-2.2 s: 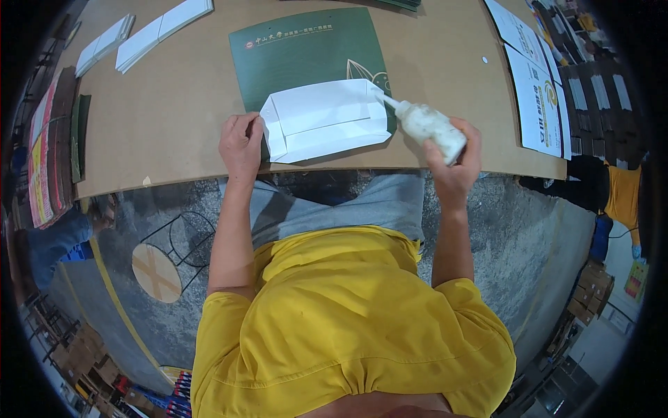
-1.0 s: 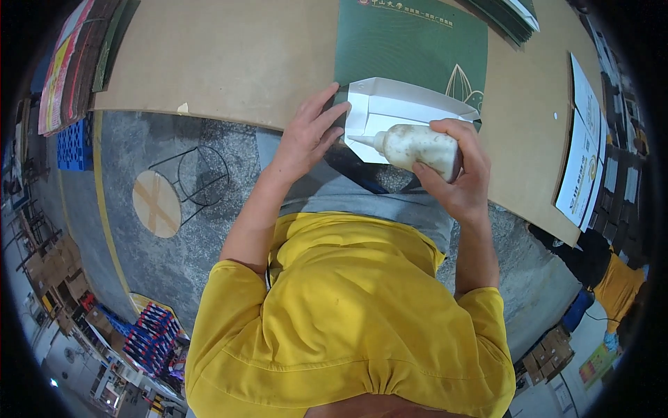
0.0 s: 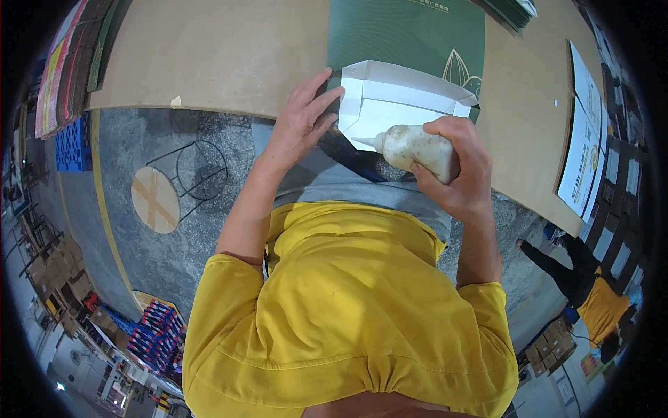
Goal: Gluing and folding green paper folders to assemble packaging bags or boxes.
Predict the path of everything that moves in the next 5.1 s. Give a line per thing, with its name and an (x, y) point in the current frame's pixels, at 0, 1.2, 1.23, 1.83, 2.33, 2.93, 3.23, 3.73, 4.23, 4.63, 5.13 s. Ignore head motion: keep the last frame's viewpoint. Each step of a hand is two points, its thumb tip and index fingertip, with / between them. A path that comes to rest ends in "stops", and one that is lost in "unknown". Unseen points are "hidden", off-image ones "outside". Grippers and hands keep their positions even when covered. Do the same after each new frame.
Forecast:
white squeeze glue bottle: (415, 150) (484, 177) (485, 178) (501, 185) (510, 177) (505, 185) (512, 183) (536, 159) (523, 159) (531, 167) (531, 167)
right hand: (418, 166)/(429, 128) (477, 189)/(495, 164) (479, 190)/(497, 165) (491, 196)/(512, 175) (500, 183)/(522, 168) (493, 193)/(514, 174) (509, 194)/(524, 175) (525, 167)/(531, 157) (508, 162)/(525, 163) (477, 128)/(481, 90) (444, 152)/(454, 110)

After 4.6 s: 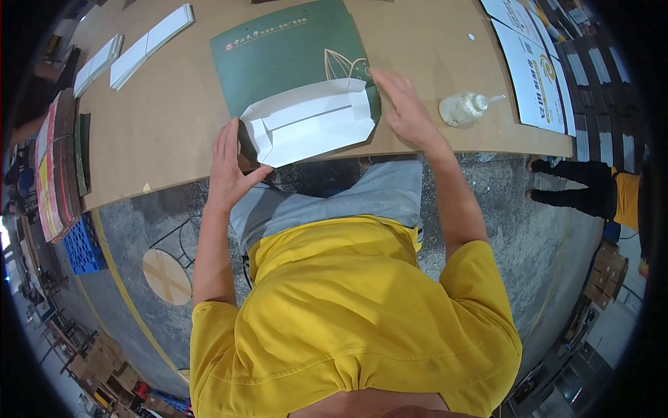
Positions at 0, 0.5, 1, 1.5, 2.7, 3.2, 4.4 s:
green paper bag with gold leaf print: (296, 80) (299, 83) (297, 73) (298, 72) (296, 75) (294, 75) (154, 116)
left hand: (268, 167)/(236, 119) (262, 166)/(250, 134) (268, 141)/(252, 134) (278, 138)/(254, 135) (320, 125)/(299, 117) (318, 135)/(321, 123) (207, 158)/(193, 140)
right hand: (396, 104)/(378, 68) (379, 143)/(367, 100) (361, 121)/(368, 99) (354, 123)/(370, 101) (343, 116)/(366, 97) (343, 125)/(337, 113) (215, 112)/(227, 79)

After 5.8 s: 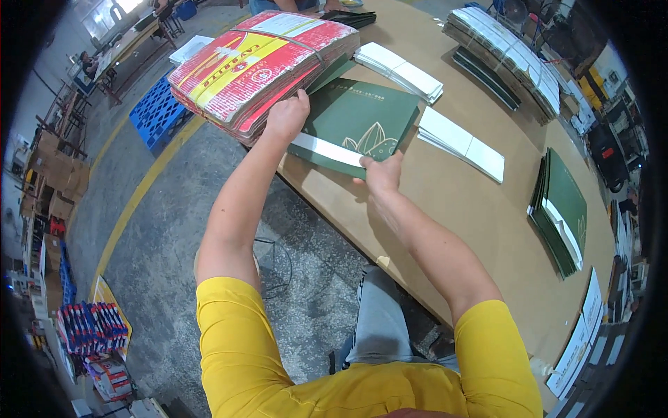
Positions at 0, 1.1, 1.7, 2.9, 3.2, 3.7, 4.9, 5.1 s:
green paper bag with gold leaf print: (353, 125) (354, 123) (374, 133) stops
green paper bag with gold leaf print: (565, 207) (565, 207) (558, 203) (602, 229) (585, 260) (479, 288) (499, 304) (490, 299)
left hand: (296, 106)/(297, 91) (295, 131)/(297, 108) (505, 189)/(504, 179) (543, 237)/(537, 225) (510, 260)/(503, 248) (442, 269)/(443, 254) (451, 276)/(455, 256) (447, 276)/(449, 254)
right hand: (362, 158)/(383, 148) (406, 227)/(400, 219) (567, 247)/(574, 247) (598, 277)/(601, 272) (583, 312)/(584, 305) (477, 358)/(467, 354) (486, 358)/(507, 339) (527, 310)/(533, 305)

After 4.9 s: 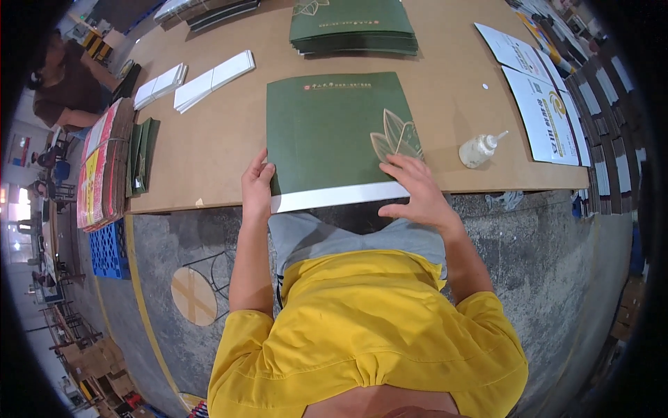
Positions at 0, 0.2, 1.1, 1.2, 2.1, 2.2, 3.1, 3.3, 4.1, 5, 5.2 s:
green paper bag with gold leaf print: (340, 140) (345, 142) (369, 126) (373, 134) (451, 153) (453, 154) (432, 145) (428, 144) (379, 162) (330, 143) (333, 142)
spare flat green paper bags: hidden (423, 179) (292, 89) hidden hidden hidden hidden hidden (283, 105) stops
left hand: (272, 164)/(267, 148) (275, 166)/(267, 150) (309, 112)/(284, 109) (307, 103)/(286, 92) (342, 70)/(341, 72) (347, 67)/(348, 68) (340, 82)/(348, 83) (343, 87)/(349, 89) (322, 124)/(322, 124) (246, 134)/(242, 125) (272, 116)/(264, 120)
right hand: (386, 194)/(391, 158) (405, 114)/(413, 104) (425, 95)/(436, 81) (424, 102)/(437, 87) (470, 129)/(493, 107) (474, 129)/(499, 109) (420, 114)/(446, 90) (411, 112)/(435, 87) (406, 132)/(432, 121) (355, 97)/(370, 103) (369, 98)/(380, 108)

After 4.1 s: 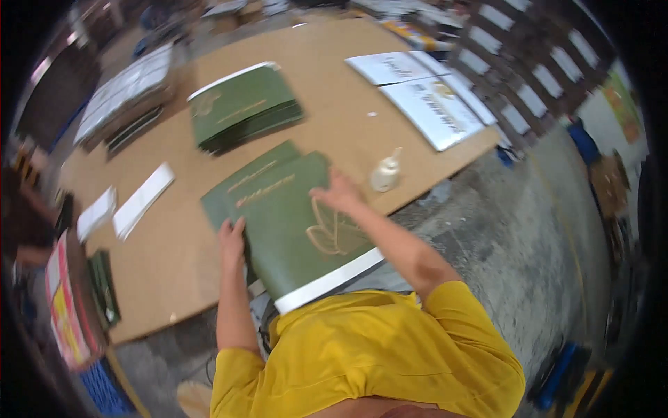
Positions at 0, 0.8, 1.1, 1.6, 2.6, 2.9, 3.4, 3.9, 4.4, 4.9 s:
green paper bag with gold leaf print: (300, 230) (253, 232) (255, 230) (266, 239) (272, 224) (276, 223) (276, 223) (273, 225) stops
left hand: (240, 219)/(240, 218) (182, 250)/(175, 243) (197, 226)/(191, 232) (206, 227)/(208, 235) (218, 226)/(213, 223) (231, 227)/(224, 208) (232, 221)/(224, 206) (249, 269)/(245, 255) (247, 287)/(248, 270) (242, 291)/(246, 271)
right hand: (311, 193)/(329, 172) (257, 185)/(271, 183) (269, 179)/(282, 183) (275, 182)/(288, 179) (276, 162)/(282, 156) (285, 165)/(288, 159) (317, 204)/(320, 193) (316, 212)/(307, 201) (337, 222)/(321, 217) (345, 225)/(328, 223)

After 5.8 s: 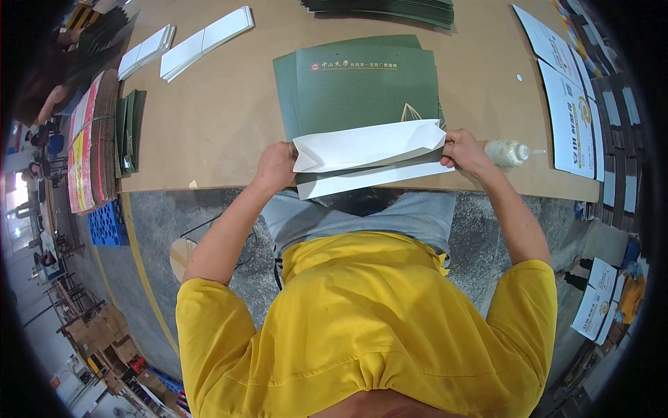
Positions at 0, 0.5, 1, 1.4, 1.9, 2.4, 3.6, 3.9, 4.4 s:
left hand: (299, 159)/(298, 157) (299, 163)/(296, 155) (297, 160)/(297, 152) (301, 153)/(301, 139) (299, 155)/(303, 145) (301, 158)/(304, 165) (303, 148)/(288, 142) (301, 139)/(296, 135) (307, 136)/(303, 134)
right hand: (442, 150)/(432, 148) (444, 154)/(439, 153) (439, 150)/(434, 148) (438, 152)/(439, 145) (450, 148)/(444, 153) (440, 146)/(439, 159) (430, 146)/(433, 141) (434, 145)/(444, 141) (435, 140)/(450, 143)

